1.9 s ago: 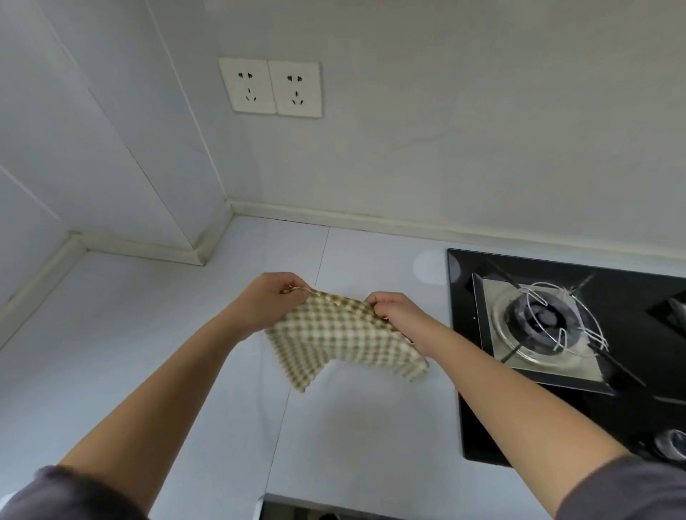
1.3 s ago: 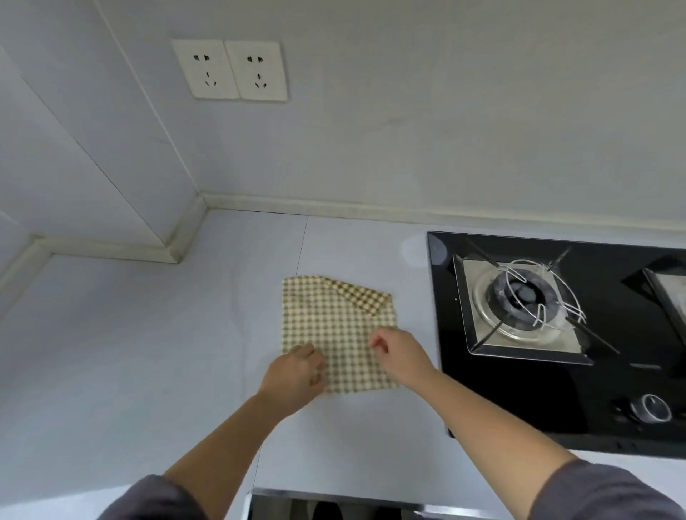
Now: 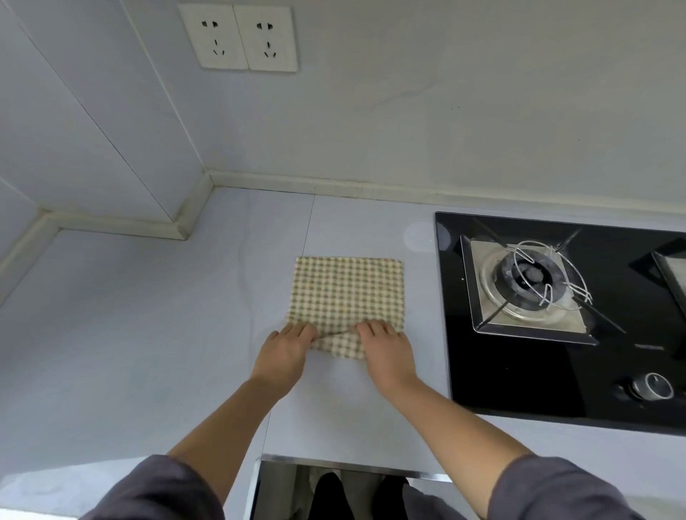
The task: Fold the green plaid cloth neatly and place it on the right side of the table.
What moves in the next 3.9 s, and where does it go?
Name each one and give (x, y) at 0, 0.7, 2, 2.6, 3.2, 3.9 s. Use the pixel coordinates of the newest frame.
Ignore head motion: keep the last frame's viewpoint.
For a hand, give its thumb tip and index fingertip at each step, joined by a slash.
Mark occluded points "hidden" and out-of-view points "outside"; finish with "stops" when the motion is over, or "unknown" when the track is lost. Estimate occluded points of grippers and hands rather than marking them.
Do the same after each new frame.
green plaid cloth: (347, 303) (350, 318) (341, 305) (347, 306) (355, 309) (362, 310)
left hand: (288, 364)/(307, 349) (297, 309)/(289, 324) (328, 304)/(324, 279) (306, 321)/(297, 308) (284, 337)/(284, 333) (336, 310)/(325, 329)
right hand: (376, 370)/(361, 343) (396, 310)/(391, 316) (373, 309)/(377, 284) (383, 322)/(371, 294) (358, 347)/(351, 326) (385, 314)/(387, 328)

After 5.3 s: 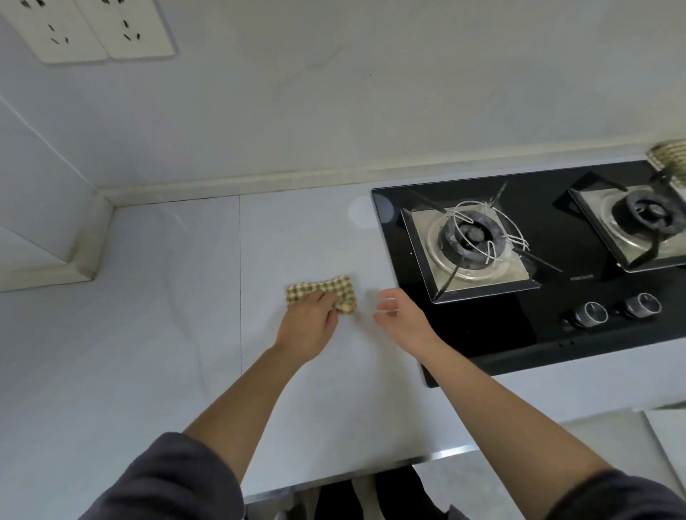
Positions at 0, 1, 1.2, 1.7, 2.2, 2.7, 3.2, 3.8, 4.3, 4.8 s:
green plaid cloth: (322, 294) (633, 334) outside outside outside outside outside outside outside outside
left hand: (331, 310)/(332, 309) (615, 295)/(607, 309) outside outside outside (685, 151)/(681, 159) outside outside outside outside
right hand: (373, 316)/(376, 299) (676, 293)/(652, 304) outside outside outside outside outside outside outside outside

